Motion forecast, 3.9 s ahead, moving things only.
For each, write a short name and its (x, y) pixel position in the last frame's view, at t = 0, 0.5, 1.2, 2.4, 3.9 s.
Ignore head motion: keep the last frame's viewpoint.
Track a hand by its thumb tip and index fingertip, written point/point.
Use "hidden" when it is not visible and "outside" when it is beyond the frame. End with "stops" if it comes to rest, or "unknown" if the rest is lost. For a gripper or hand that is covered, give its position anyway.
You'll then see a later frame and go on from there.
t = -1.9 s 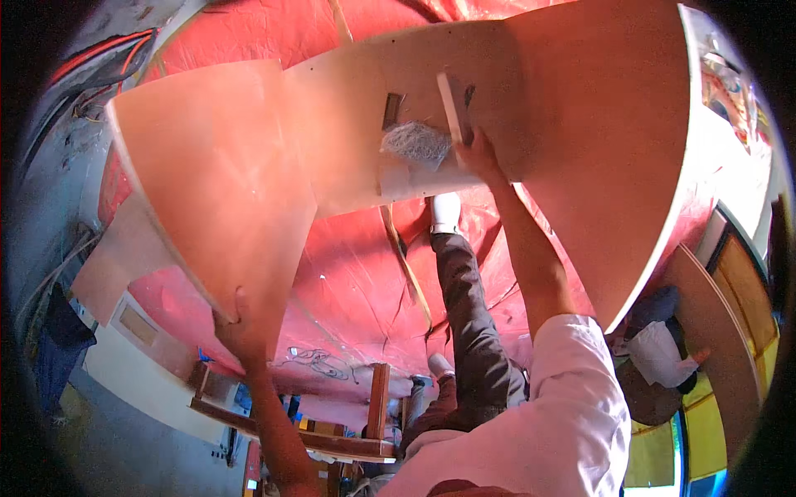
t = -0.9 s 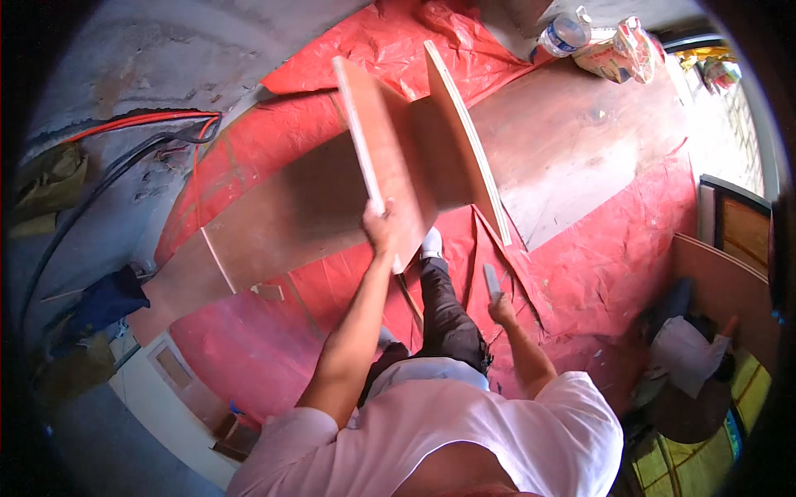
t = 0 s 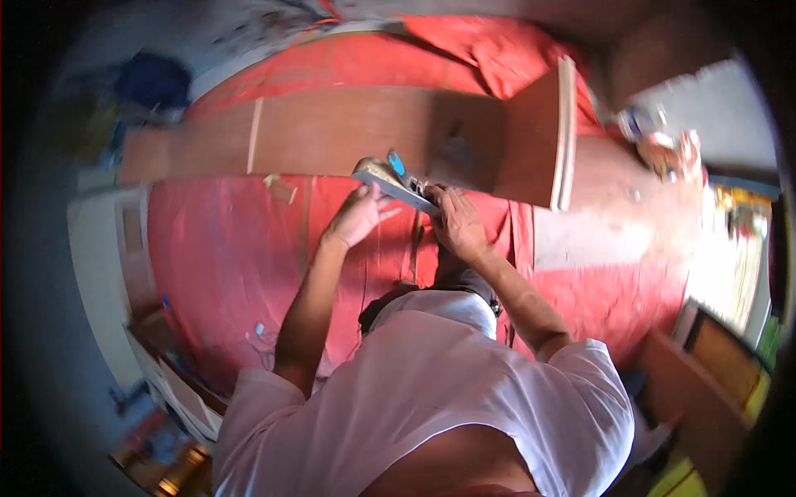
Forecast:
hand plane: (398, 186) (246, 355) (230, 356) (172, 296) (179, 339)
plywood panel: hidden (185, 405) (185, 405) (191, 393) (197, 391)
left hand: (372, 176)/(389, 171) (242, 353)/(239, 348) (220, 359)/(230, 357) (223, 383)/(229, 384) (237, 414)/(242, 416)
right hand: (437, 215)/(434, 190) (259, 330)/(243, 322) (232, 356)/(233, 354) (168, 296)/(175, 298) (176, 340)/(179, 339)

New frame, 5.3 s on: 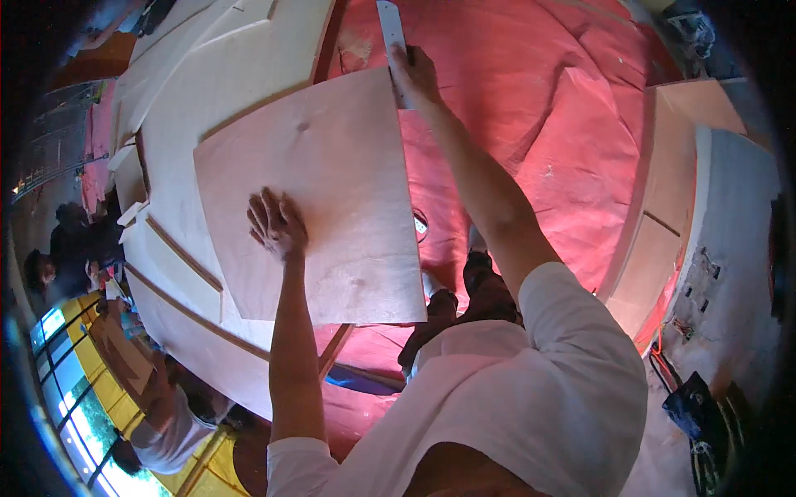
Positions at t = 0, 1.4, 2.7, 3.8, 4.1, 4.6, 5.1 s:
hand plane: (397, 52) (410, 99) (429, 81) (433, 130) (432, 129) (441, 154) (433, 230)
plywood panel: (317, 199) (315, 203) (313, 222) (325, 235) (320, 237) (329, 240) (328, 246)
left hand: (286, 198)/(264, 188) (274, 187)/(256, 174) (278, 181)/(259, 170) (277, 178)/(258, 168) (277, 179)/(256, 169) (278, 177)/(257, 167) (276, 169)/(254, 159)
right hand: (391, 44)/(397, 52) (402, 83)/(410, 83) (424, 70)/(432, 76) (422, 99)/(429, 101) (427, 100)/(427, 104) (426, 156)/(430, 156) (425, 224)/(428, 210)

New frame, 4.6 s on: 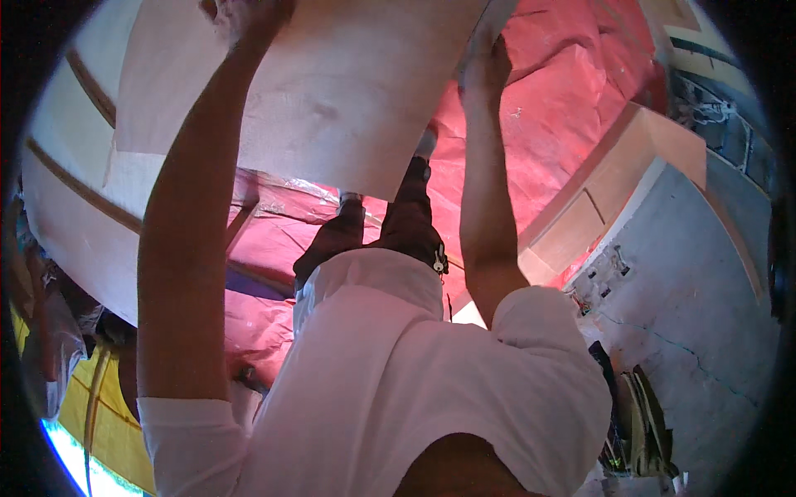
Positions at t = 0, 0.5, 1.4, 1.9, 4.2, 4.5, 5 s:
hand plane: (490, 27) (451, 94) (476, 39) outside (377, 146) outside outside
plywood panel: (296, 68) (286, 81) (309, 15) (301, 15) (291, 16) (305, 6) (292, 24)
right hand: (480, 19)/(470, 25) (453, 81)/(450, 72) (475, 40)/(465, 38) outside (376, 166)/(386, 151) (472, 10)/(469, 7) outside

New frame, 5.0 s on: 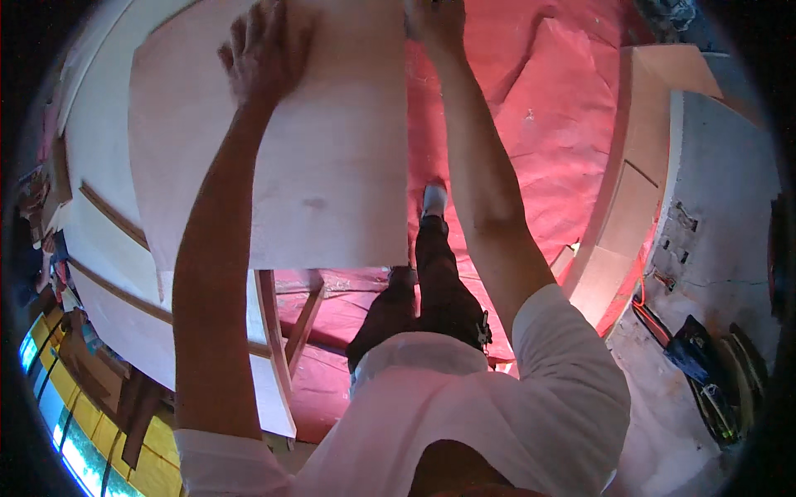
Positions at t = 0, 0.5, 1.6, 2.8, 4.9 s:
hand plane: (417, 12) (425, 88) (415, 269) outside (408, 219)
plywood panel: (276, 124) (292, 150) hidden (281, 106) hidden
right hand: outside (423, 68)/(420, 78) (416, 290)/(417, 278) outside (407, 254)/(414, 237)

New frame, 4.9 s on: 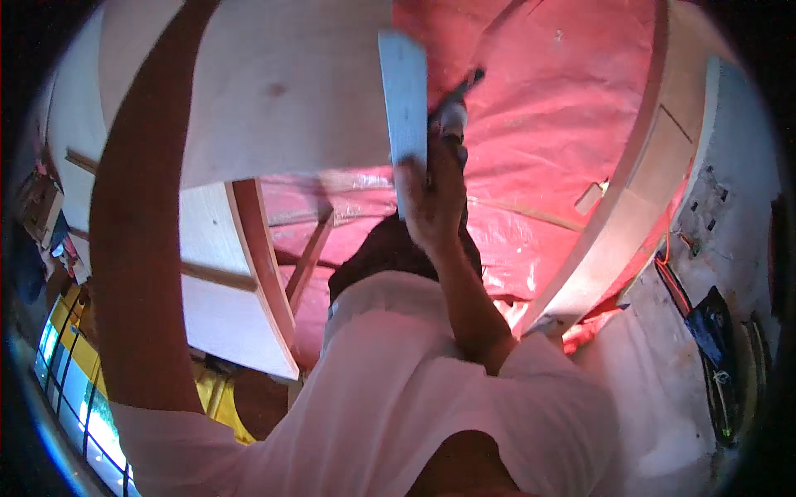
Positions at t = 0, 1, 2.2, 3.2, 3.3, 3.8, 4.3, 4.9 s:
hand plane: (407, 118) hidden outside (558, 153) (575, 142) (532, 22) (377, 49) (655, 73)
plywood panel: hidden (158, 28) (157, 79) (148, 52) (148, 52) (148, 52) (148, 52) (214, 20)

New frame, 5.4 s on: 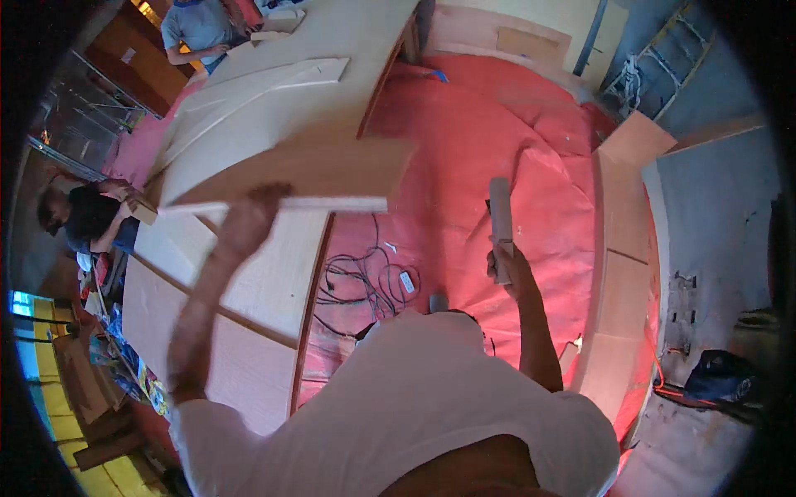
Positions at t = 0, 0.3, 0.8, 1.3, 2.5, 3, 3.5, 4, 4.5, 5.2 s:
hand plane: (501, 229) (473, 200) (440, 176) (406, 182) (345, 91) (354, 101) (366, 127) (381, 154) (398, 181) (423, 181)
plywood panel: (298, 174) (310, 145) (337, 117) (319, 161) (318, 183) (320, 189) (317, 191) (322, 192) (325, 195) (320, 187)
left hand: (270, 206)/(285, 183) (265, 89)/(272, 71) (356, 29)/(353, 19) (311, 88)/(304, 86) (290, 165)/(276, 161) (291, 166)/(278, 161) (290, 163)/(279, 159) (293, 160)/(283, 158) stops
right hand: (499, 243)/(490, 236) (460, 217)/(457, 208) (429, 185)/(430, 183) (400, 194)/(408, 193) (354, 100)/(352, 82) (364, 113)/(362, 94) (377, 139)/(374, 118) (396, 170)/(392, 145) (415, 202)/(412, 173) (433, 200)/(439, 175)

